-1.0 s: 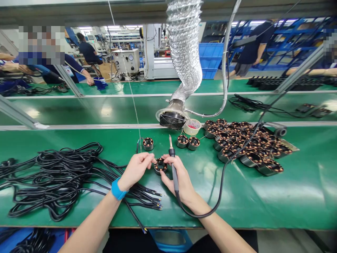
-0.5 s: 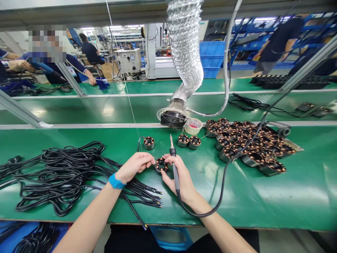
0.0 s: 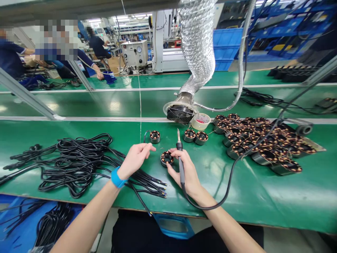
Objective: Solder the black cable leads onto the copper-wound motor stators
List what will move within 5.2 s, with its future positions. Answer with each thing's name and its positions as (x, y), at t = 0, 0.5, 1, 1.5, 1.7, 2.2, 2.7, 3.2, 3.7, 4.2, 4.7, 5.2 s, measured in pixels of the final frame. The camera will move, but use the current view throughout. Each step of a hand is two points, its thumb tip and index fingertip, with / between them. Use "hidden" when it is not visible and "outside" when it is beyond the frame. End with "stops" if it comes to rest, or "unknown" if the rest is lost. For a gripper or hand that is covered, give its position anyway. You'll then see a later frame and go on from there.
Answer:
grey soldering iron: (181, 166) (183, 164) (183, 164) (184, 160) (183, 160) (186, 158) (177, 163) (175, 158) (175, 156) (192, 151) (194, 159) (196, 157)
thin silver solder wire: (140, 88) (153, 87) (153, 87) (153, 87) (153, 87) (142, 78) (138, 80) (138, 82) (139, 81) (142, 84) (141, 88) (141, 88)
left hand: (156, 147)/(158, 155) (152, 180)/(150, 178) (114, 161)/(117, 163) (160, 169)/(159, 171) (165, 171)/(165, 171) (164, 156)/(163, 160) (161, 150)/(159, 152) (164, 156)/(162, 160) (163, 152)/(161, 157) (161, 144)/(159, 149) stops
right hand: (170, 164)/(171, 156) (171, 161)/(174, 154) (171, 161)/(173, 154) (171, 159)/(174, 151) (171, 159)/(173, 150) (171, 154)/(174, 146) (165, 156)/(170, 150) (164, 153)/(163, 149) (168, 151)/(163, 148) (181, 144)/(182, 131) (179, 150)/(173, 148) (181, 148)/(175, 146)

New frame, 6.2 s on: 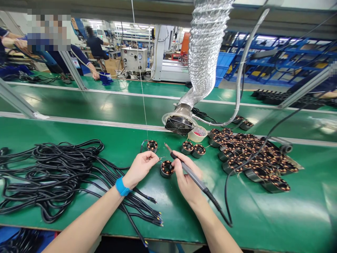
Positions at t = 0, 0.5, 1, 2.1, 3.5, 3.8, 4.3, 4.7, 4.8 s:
grey soldering iron: (190, 171) (172, 170) (175, 170) (175, 174) (199, 186) (198, 185) (201, 186) stops
left hand: (162, 157)/(158, 162) (161, 162)/(160, 167) (157, 163)/(156, 167) stops
right hand: (177, 161)/(172, 153) (166, 160)/(160, 150) (167, 165)/(165, 153) (163, 172)/(164, 159) (182, 173)/(175, 169) (181, 173)/(173, 173) (183, 173)/(175, 172) stops

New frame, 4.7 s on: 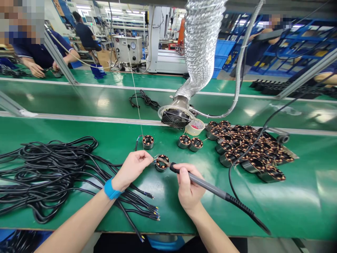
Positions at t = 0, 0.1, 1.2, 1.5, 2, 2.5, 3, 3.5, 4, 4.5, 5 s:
grey soldering iron: (199, 181) (199, 181) (166, 171) (165, 171) (166, 171) (169, 170) (176, 169) (200, 186) (196, 192) (200, 189) (197, 184)
right hand: (181, 168)/(173, 166) (181, 169)/(173, 167) (162, 163)/(154, 151) (161, 164)/(153, 153) (161, 165)/(154, 153) (162, 164)/(159, 154) (165, 162)/(165, 151) (181, 170)/(175, 168) (178, 175)/(171, 177) (184, 175)/(175, 173) (181, 169)/(174, 165)

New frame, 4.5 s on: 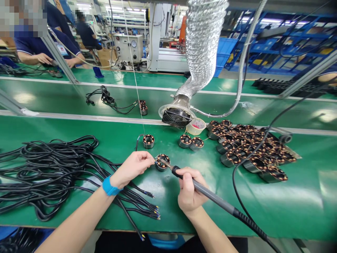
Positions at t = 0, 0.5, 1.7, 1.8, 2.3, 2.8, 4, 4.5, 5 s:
grey soldering iron: (201, 189) (198, 184) (170, 163) (171, 163) (166, 162) (166, 168) (182, 149) (183, 146) (185, 147)
copper-wound motor stator: (162, 162) (162, 162) (164, 161) (165, 161) (170, 165) (187, 175) (157, 149) (157, 69) (153, 86)
copper-wound motor stator: (148, 141) (148, 141) (148, 141) (148, 141) (148, 141) (148, 141) (149, 135) (150, 73) (146, 80)
black power cable: (107, 160) (107, 161) (90, 161) (92, 162) (97, 166) (104, 177) (59, 151) (95, 129) (84, 119)
thin silver solder wire: (138, 95) (138, 94) (131, 76) (134, 76) (130, 77) (132, 81) (128, 79) stops
left hand: (156, 161)/(152, 164) (157, 160)/(153, 164) (150, 154)/(145, 159) (153, 155)/(147, 159) (160, 160)/(155, 164) (160, 156)/(157, 159) (156, 151)/(154, 140) (161, 98)/(156, 91) (143, 105)/(141, 101)
right hand: (185, 174)/(175, 172) (182, 169)/(175, 164) (160, 165)/(162, 149) (161, 165)/(162, 149) (162, 164)/(159, 150) (162, 167)/(159, 154) (181, 151)/(176, 145) (179, 151)/(177, 145) (180, 152)/(178, 147)

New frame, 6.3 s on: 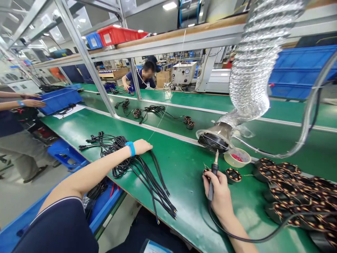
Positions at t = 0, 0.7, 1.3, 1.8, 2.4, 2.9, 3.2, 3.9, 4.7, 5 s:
grey soldering iron: (213, 177) (222, 203) (219, 197) (213, 195) (220, 198) (220, 196) (221, 196) (222, 196) (223, 199) (223, 196)
copper-wound motor stator: (207, 174) (212, 189) (209, 190) (204, 190) (208, 188) (209, 188) (208, 187) (208, 186) stops
black power cable: (120, 143) (155, 146) (167, 154) (167, 154) (167, 154) (167, 154) (167, 154) (167, 154) (160, 149) (159, 149)
thin silver solder wire: (164, 112) (164, 112) (164, 112) (164, 112) (164, 112) (164, 112) (164, 112) (164, 112) (164, 112) (197, 111)
left hand: (147, 148)/(148, 150) (188, 166)/(191, 165) (212, 181)/(205, 184) (203, 177)/(200, 177) (208, 182)/(201, 184) (212, 183)/(205, 188) (210, 182)/(200, 183) (191, 183)/(193, 181) (193, 202)/(195, 195) (199, 172)/(199, 171)
right hand: (205, 178)/(204, 172) (209, 195)/(212, 189) (207, 197)/(209, 187) (200, 198)/(207, 185) (206, 195)/(211, 185) (207, 194)/(211, 185) (207, 194)/(211, 185) (208, 191)/(213, 184) stops

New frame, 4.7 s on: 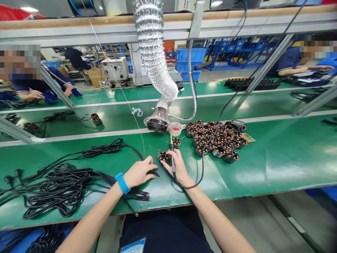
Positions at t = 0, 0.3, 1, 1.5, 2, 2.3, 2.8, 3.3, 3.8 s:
grey soldering iron: (173, 160) (173, 158) (167, 150) (167, 151) (161, 156) (165, 152) (177, 150) (179, 156) (182, 155)
black power cable: (103, 150) (100, 150) (94, 144) (94, 141) (95, 141) (94, 140) (98, 142) stops
thin silver solder wire: (129, 105) (135, 100) (122, 98) (122, 98) (124, 99) (114, 100) (120, 100) stops
left hand: (157, 176)/(157, 170) (153, 151)/(153, 150) (154, 151)/(155, 151) (153, 148)/(155, 151) (153, 154)/(155, 156) (153, 152)/(153, 156) stops
right hand: (164, 161)/(166, 154) (164, 161)/(165, 153) (158, 148)/(158, 145) (157, 149)/(160, 145) (153, 153)/(151, 151) (157, 151)/(158, 148) (171, 145)/(166, 142) (174, 149)/(165, 154) (176, 147)/(167, 152)

